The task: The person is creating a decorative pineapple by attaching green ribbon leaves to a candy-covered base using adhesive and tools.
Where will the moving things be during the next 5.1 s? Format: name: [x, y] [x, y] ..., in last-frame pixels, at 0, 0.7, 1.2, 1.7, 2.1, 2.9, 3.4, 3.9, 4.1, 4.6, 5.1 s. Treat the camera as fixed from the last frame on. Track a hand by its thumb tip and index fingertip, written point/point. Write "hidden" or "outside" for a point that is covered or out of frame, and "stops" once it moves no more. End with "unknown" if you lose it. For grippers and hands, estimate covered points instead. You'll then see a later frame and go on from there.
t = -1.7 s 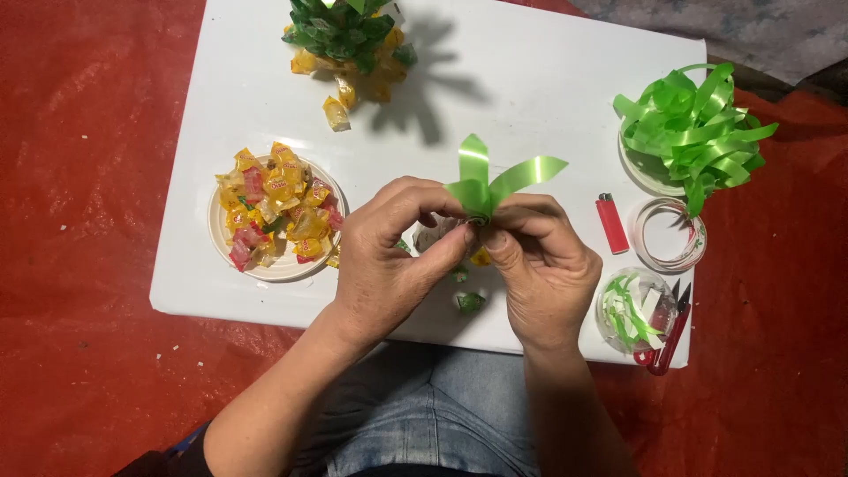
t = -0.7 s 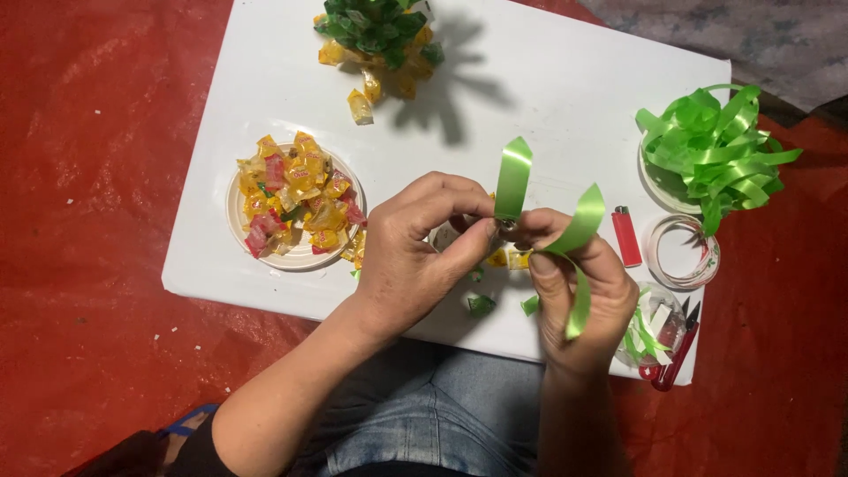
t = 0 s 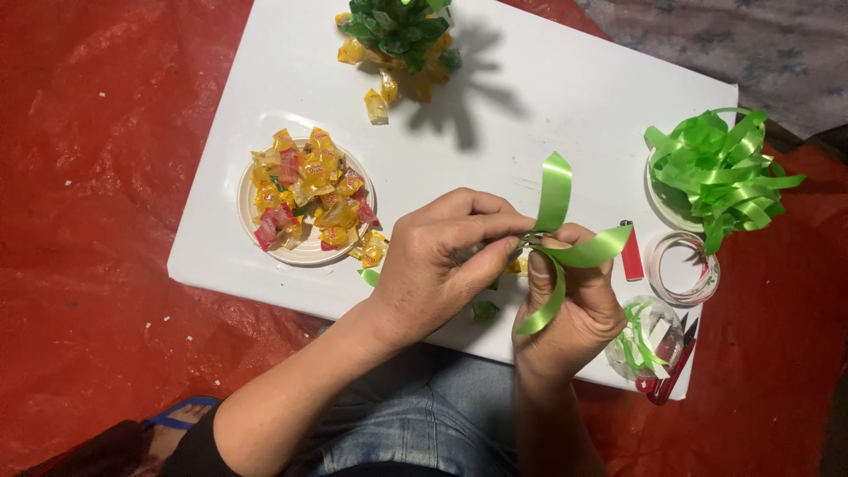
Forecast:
green ribbon leaf: [554, 192] [548, 201] [542, 196] [547, 198] [538, 204] [537, 199] [529, 199] [538, 194] [537, 186] [541, 180] [546, 185]
short green ribbon leaf: [592, 248] [595, 253] [588, 234] [582, 230] [579, 230] [568, 238] [564, 227] [567, 226] [565, 223] [563, 223] [574, 212]
long green ribbon leaf: [547, 302] [541, 298] [553, 287] [549, 289] [554, 292] [519, 290] [522, 288] [519, 283] [507, 272] [493, 258] [513, 271]
left hand: [510, 239]/[533, 223] [515, 246]/[529, 234] [517, 237]/[524, 231] [518, 236]/[521, 229] [517, 247]/[533, 230] [520, 244]/[529, 235] [518, 241]/[527, 232] [519, 237]/[528, 234] [511, 238]/[528, 224] [532, 252]/[540, 217] [531, 240]/[537, 224]
right hand: [532, 251]/[552, 241] [535, 246]/[555, 240] [519, 243]/[565, 220] [524, 244]/[550, 226] [527, 249]/[550, 233] [537, 258]/[560, 236] [542, 247]/[550, 233] [540, 241]/[548, 234] [540, 247]/[552, 228] [544, 248]/[558, 236] [568, 241]/[567, 239]

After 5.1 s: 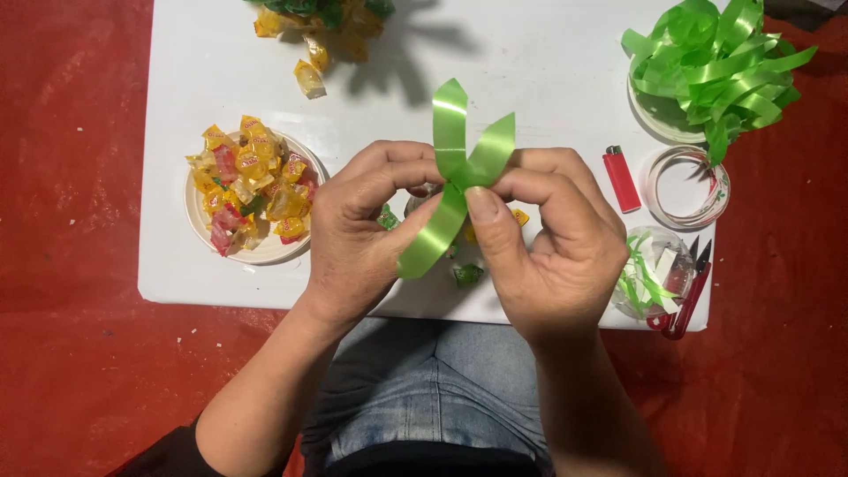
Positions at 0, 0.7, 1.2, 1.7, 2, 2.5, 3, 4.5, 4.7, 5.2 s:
green ribbon leaf: [449, 126] [456, 144] [459, 138] [454, 127] [443, 124] [470, 130] [453, 132] [440, 159] [441, 191] [448, 143]
short green ribbon leaf: [489, 151] [507, 180] [506, 180] [490, 161] [489, 158] [510, 175] [561, 172] [522, 172] [519, 172] [492, 160]
long green ribbon leaf: [433, 235] [453, 254] [446, 252] [435, 235] [463, 246] [485, 252] [552, 249] [526, 240] [531, 237] [513, 243]
left hand: [455, 194]/[454, 174] [436, 203]/[448, 169] [425, 200]/[452, 169] [437, 192]/[452, 176] [434, 171]/[448, 158] [438, 187]/[447, 178] [439, 182]/[451, 180] [450, 206]/[444, 206] [445, 216]/[451, 204] [450, 211]/[437, 182]
right hand: [480, 188]/[483, 186] [476, 217]/[489, 172] [448, 208]/[476, 172] [466, 209]/[460, 191] [454, 197]/[449, 169] [457, 208]/[465, 180] [487, 216]/[510, 196] [464, 210]/[493, 185] [460, 213]/[494, 185] [461, 209]/[489, 170]

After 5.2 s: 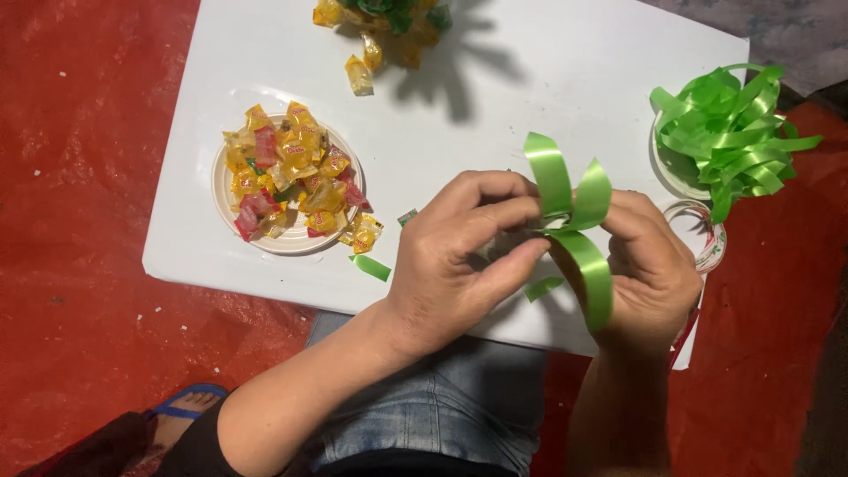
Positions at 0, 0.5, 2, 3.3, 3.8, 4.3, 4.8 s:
green ribbon leaf: [549, 172] [559, 178] [582, 155] [570, 156] [600, 146] [584, 143] [578, 170]
short green ribbon leaf: [591, 196] [605, 196] [591, 202] [583, 210] [578, 195] [565, 187] [533, 190]
long green ribbon leaf: [592, 274] [573, 280] [596, 289] [565, 286] [557, 290] [560, 326] [632, 249]
left hand: [543, 237]/[541, 209] [540, 222]/[548, 214] [548, 247]/[575, 197] [563, 248]/[566, 196] [563, 237]/[558, 234] [552, 227]/[562, 217] [538, 234]/[545, 214]
right hand: [543, 235]/[576, 202] [575, 234]/[623, 223] [605, 255]/[608, 245] [580, 247]/[587, 258] [579, 255]/[576, 267] [561, 304]/[573, 300] [628, 251]/[665, 241]

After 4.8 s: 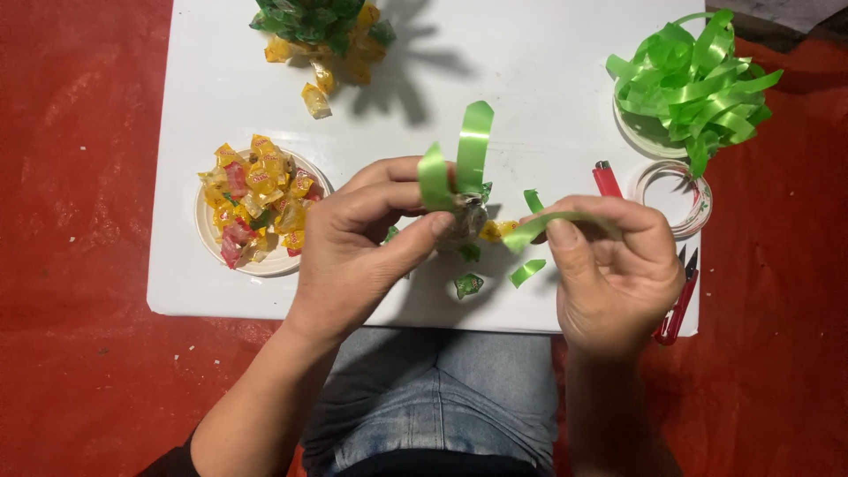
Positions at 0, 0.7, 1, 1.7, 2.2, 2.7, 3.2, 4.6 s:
green ribbon leaf: [473, 146] [473, 146] [473, 146] [473, 146] [473, 146] [473, 146] [473, 146] [497, 151]
short green ribbon leaf: [435, 179] [401, 174] [458, 286] [467, 333] [456, 338] [474, 326] [455, 285] [452, 192]
long green ribbon leaf: [556, 220] [549, 199] [577, 256] [550, 357] [515, 308] [530, 296] [560, 228] [541, 183]
left hand: [449, 220]/[450, 200] [427, 208]/[429, 192] [479, 328]/[487, 315] [473, 382]/[483, 368] [471, 374]/[469, 361] [479, 340]/[482, 332] [461, 295]/[469, 280] [450, 210]/[451, 203]
right hand: [553, 222]/[586, 207] [545, 204]/[570, 171] [552, 271]/[560, 244] [522, 372]/[528, 347] [551, 352]/[540, 258] [509, 337]/[515, 347] [542, 269]/[542, 262] [501, 215]/[510, 202]

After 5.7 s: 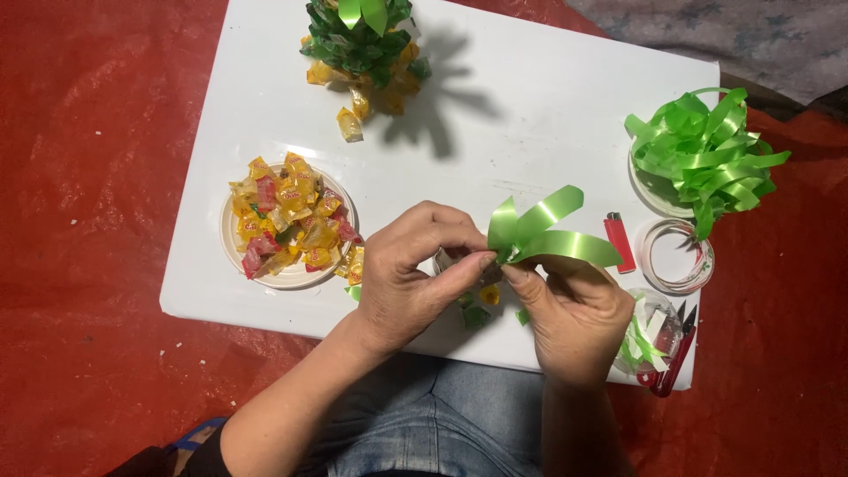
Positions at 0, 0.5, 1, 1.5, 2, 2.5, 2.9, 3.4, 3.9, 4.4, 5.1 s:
green ribbon leaf: [547, 213] [552, 218] [554, 226] [543, 215] [529, 220] [528, 219] [505, 216] [508, 216] [502, 216] [502, 216] [509, 216]
short green ribbon leaf: [502, 227] [520, 237] [519, 240] [501, 229] [494, 230] [497, 238] [493, 248] [452, 237] [490, 262] [500, 252] [521, 265]
long green ribbon leaf: [570, 245] [557, 288] [534, 315] [520, 315] [520, 311] [545, 314] [545, 313] [544, 308] [541, 313] [543, 315] [546, 320]
left hand: [491, 251]/[486, 246] [490, 260]/[496, 242] [491, 257]/[492, 240] [484, 257]/[496, 236] [483, 262]/[494, 241] [478, 265]/[486, 249] [471, 282]/[478, 258] [462, 276]/[462, 259] [477, 282]/[481, 274] [480, 266]/[482, 260] [489, 269]/[477, 259]
right hand: [504, 267]/[525, 244] [490, 265]/[518, 258] [503, 275]/[526, 270] [505, 268]/[527, 266] [502, 266]/[520, 254] [503, 277]/[518, 254] [499, 275]/[521, 248] [496, 275]/[515, 252] [497, 282]/[511, 257] [491, 283]/[505, 262] [496, 281]/[508, 265]

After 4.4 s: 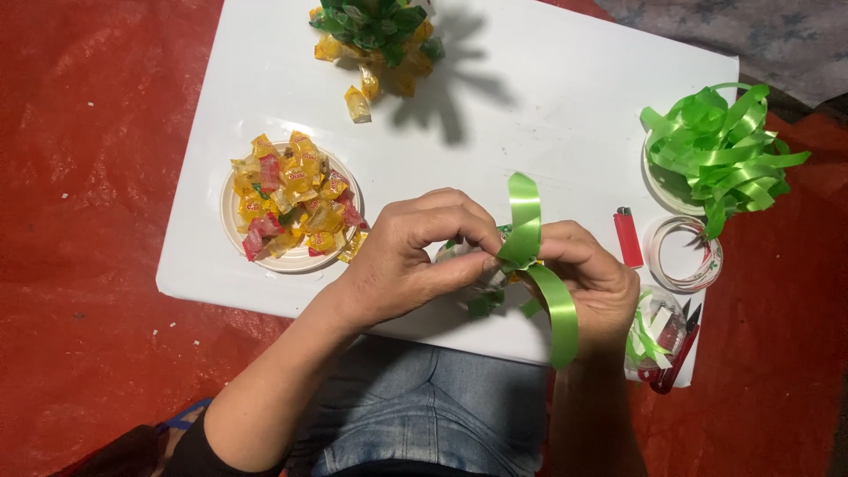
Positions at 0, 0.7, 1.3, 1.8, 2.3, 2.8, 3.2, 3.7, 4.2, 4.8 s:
green ribbon leaf: [525, 208] [531, 208] [541, 207] [551, 212] [571, 224] [575, 229] [576, 228] [567, 216] [562, 215] [557, 219]
short green ribbon leaf: [521, 245] [542, 260] [538, 265] [496, 274] [508, 268] [523, 267] [539, 265] [541, 255] [541, 261] [505, 256]
long green ribbon leaf: [560, 311] [563, 316] [550, 319] [548, 312] [526, 316] [512, 317] [514, 316] [515, 318] [522, 322] [532, 318]
left hand: [498, 259]/[502, 253] [508, 262]/[496, 252] [504, 265]/[508, 240] [492, 253]/[484, 243] [493, 259]/[500, 254] [496, 267]/[503, 259] [496, 277]/[505, 249] [490, 294]/[507, 251] [487, 295]/[508, 253] [497, 248]/[514, 241]
right hand: [508, 276]/[522, 255] [513, 275]/[525, 258] [514, 267]/[531, 247] [510, 264]/[534, 247] [511, 265]/[539, 258] [498, 262]/[540, 263] [507, 263]/[542, 265] [506, 271]/[567, 253] [511, 270]/[545, 255] [512, 270]/[545, 249]

